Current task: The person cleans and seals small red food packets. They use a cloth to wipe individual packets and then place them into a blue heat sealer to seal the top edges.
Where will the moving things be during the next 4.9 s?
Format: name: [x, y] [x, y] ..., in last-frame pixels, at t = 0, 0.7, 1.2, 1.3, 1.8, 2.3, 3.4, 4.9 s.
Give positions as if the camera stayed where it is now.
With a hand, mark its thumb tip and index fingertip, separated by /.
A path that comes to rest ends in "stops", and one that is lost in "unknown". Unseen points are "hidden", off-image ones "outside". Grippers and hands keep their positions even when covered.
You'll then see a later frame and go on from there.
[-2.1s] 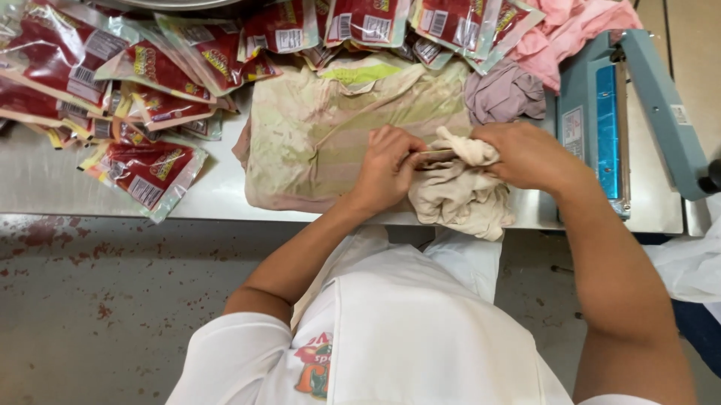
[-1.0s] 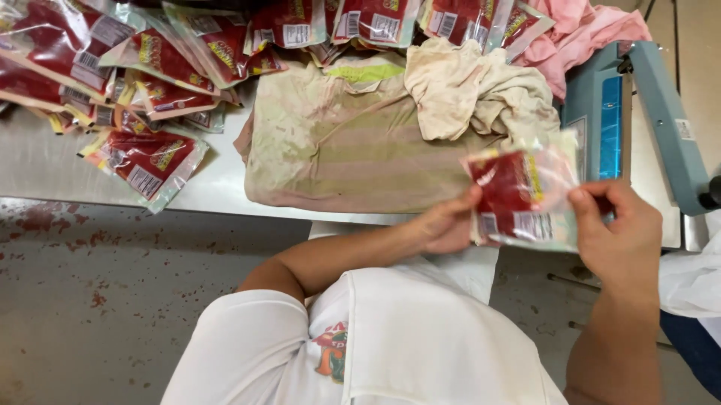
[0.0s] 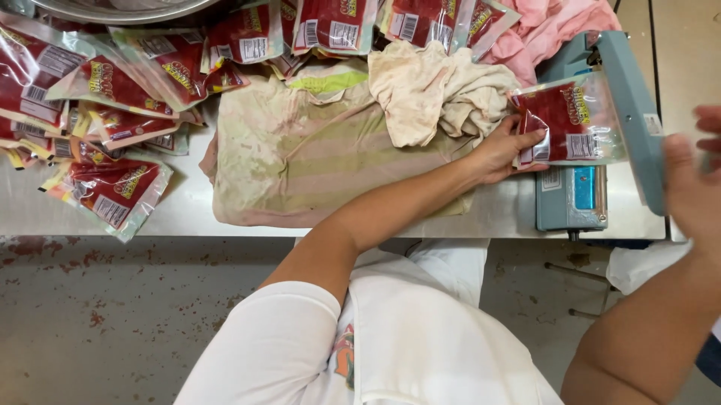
red food packet: [569, 121] [560, 122] [559, 123] [560, 119] [556, 125] [560, 127] [511, 181] [367, 159]
off-white wiping cloth: [437, 92] [437, 92] [437, 92] [437, 92] [437, 92] [437, 92] [437, 92] [438, 166]
blue heat sealer's lever arm: [623, 106] [693, 16] [667, 50] [644, 69] [559, 103] [644, 76] hidden hidden
left hand: [543, 132]/[532, 118] [536, 121]/[537, 122] [533, 117]/[535, 118] [535, 119]/[535, 116] [534, 119]/[535, 117] [529, 112]/[537, 116] [474, 166]/[490, 141] [322, 160]/[317, 161]

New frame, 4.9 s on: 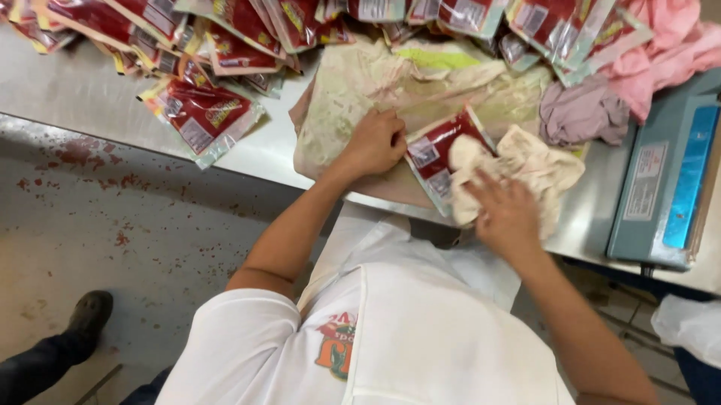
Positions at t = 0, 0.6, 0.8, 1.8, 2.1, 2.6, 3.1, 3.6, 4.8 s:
off-white wiping cloth: [518, 178] [532, 158] [536, 153] [569, 183] [567, 194] [567, 194] [561, 196] [559, 195] [551, 187]
left hand: [403, 146]/[397, 146] [401, 147]/[396, 148] [403, 145]/[395, 146] [457, 200]/[457, 186] [451, 194]/[451, 195] [467, 186]/[466, 185] [473, 190]/[464, 195] [471, 188]/[462, 194] [413, 161]/[400, 153]
right hand: [483, 216]/[463, 185] [454, 150]/[454, 128] [477, 160]/[477, 134] [507, 184]/[529, 152] [515, 214]/[519, 190] [513, 210]/[520, 192] [493, 222]/[490, 192] [487, 227]/[476, 202] [484, 165]/[496, 128]

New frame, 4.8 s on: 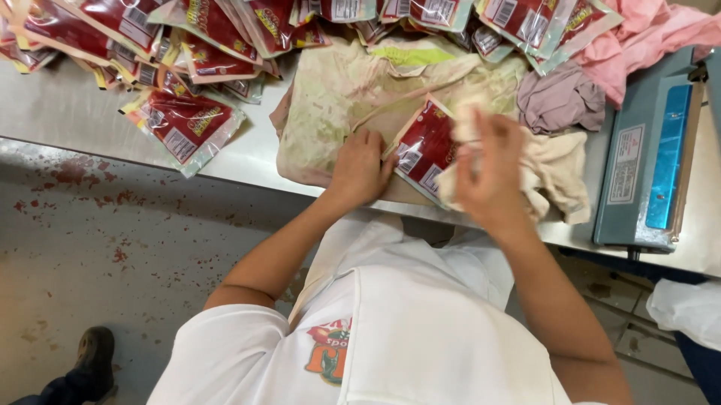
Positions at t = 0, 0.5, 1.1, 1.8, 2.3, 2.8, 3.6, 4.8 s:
red food packet: [437, 150] [428, 150] [519, 24] [490, 0] stops
red food packet: hidden hidden hidden hidden hidden outside [500, 152] [486, 151]
off-white wiping cloth: [527, 166] [513, 158] [534, 191] [538, 185] [535, 187] [562, 150] [587, 164] [574, 159]
left hand: [394, 152]/[380, 145] [388, 156]/[382, 160] outside/[476, 6] unknown
right hand: [461, 150]/[470, 112] [442, 135]/[441, 112] [500, 181]/[502, 162] [506, 183]/[505, 157] [504, 182]/[503, 159] [567, 102]/[583, 77] [529, 160]/[529, 162] [548, 160]/[573, 124]

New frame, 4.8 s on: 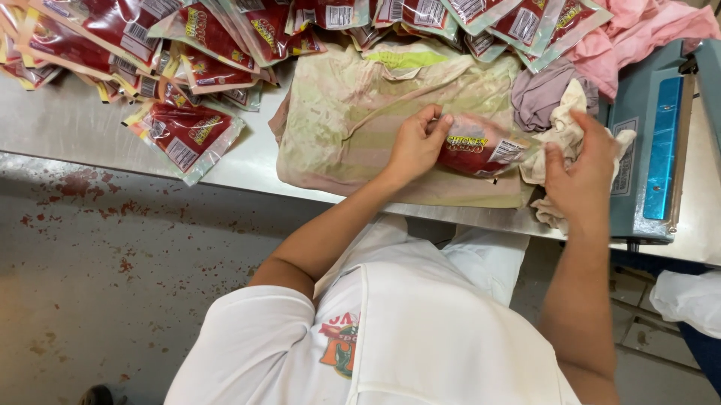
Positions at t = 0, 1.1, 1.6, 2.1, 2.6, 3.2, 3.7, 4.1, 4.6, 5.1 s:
red food packet: [482, 147] hidden [472, 148] [474, 150] [477, 152] [481, 142] [487, 142] [486, 152] [484, 154] [500, 150]
off-white wiping cloth: [569, 152] [478, 174] [528, 169] [475, 173] [520, 168] [599, 109] stops
left hand: [451, 116]/[447, 129] [444, 144]/[443, 137] [446, 124]/[450, 125] [437, 138]/[440, 140] [449, 133]/[458, 130] [453, 116]/[458, 108] [458, 115]/[466, 121] [453, 127]/[450, 143] [445, 133]/[442, 149] [459, 122]/[437, 87]
right hand: [544, 154]/[566, 118] [459, 158]/[460, 118] [571, 166]/[571, 131] [454, 159]/[452, 104] [534, 157]/[547, 139] [529, 137]/[532, 134] [536, 141]/[536, 142] [530, 153]/[528, 156] [514, 157]/[535, 127] [533, 142]/[540, 148]

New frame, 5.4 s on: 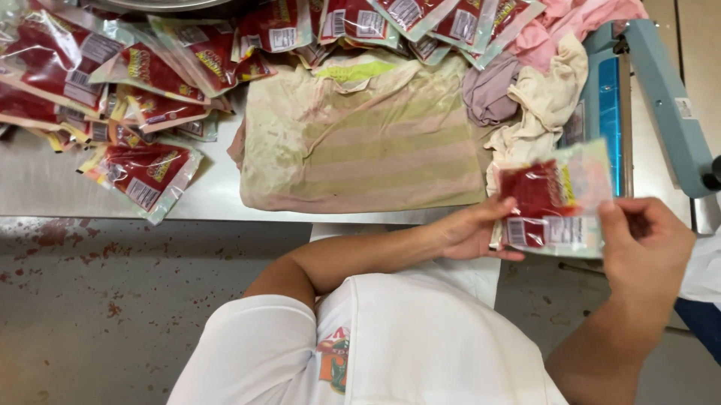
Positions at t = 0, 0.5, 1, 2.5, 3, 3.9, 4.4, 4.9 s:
red food packet: [554, 202] [602, 139] [594, 124] [585, 129] [588, 130] [587, 130] [584, 129] [417, 146]
blue heat sealer's lever arm: [668, 104] [668, 104] [684, 97] [677, 77] [662, 89] [660, 97] [671, 104] [645, 95]
left hand: [513, 205]/[532, 199] [583, 150]/[577, 138] [569, 133]/[560, 119] [575, 130]/[566, 118] [573, 131]/[567, 116] [570, 121]/[568, 121] [566, 129]/[569, 109] [441, 132]/[448, 110]
right hand: [610, 202]/[611, 210] [651, 131]/[662, 134] [703, 166]/[707, 160] [667, 193]/[656, 171] [681, 185]/[664, 169] [673, 194]/[660, 179] outside [527, 115]/[553, 77]

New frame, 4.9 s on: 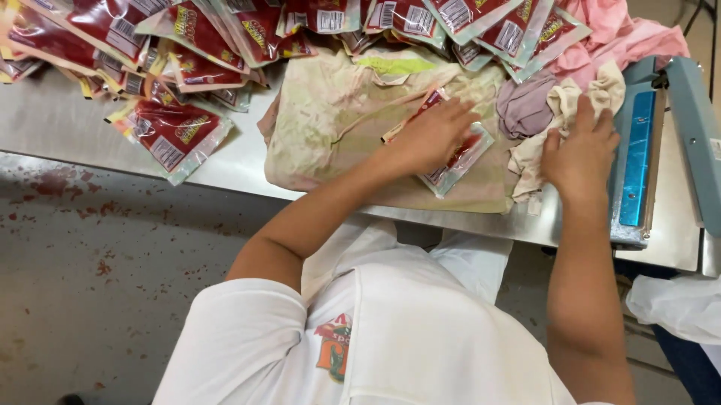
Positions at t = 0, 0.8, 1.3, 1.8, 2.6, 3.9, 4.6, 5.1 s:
red food packet: [445, 144] [436, 140] [420, 146] [432, 138] [438, 130] stops
off-white wiping cloth: [563, 126] [518, 134] [462, 132] [495, 138] [476, 178] [543, 183] stops
left hand: [471, 134]/[481, 114] [386, 129]/[381, 131] [386, 138]/[380, 138] [386, 135]/[379, 138] [384, 136]/[379, 138] [439, 172]/[441, 171] [451, 173]/[440, 169] [443, 177]/[436, 174]
right hand: [556, 130]/[587, 97] [564, 129]/[562, 104] [428, 120]/[431, 101] [487, 151]/[500, 137] [430, 205]/[412, 179] [488, 195]/[487, 183] [490, 187]/[499, 156] [499, 192]/[494, 175]

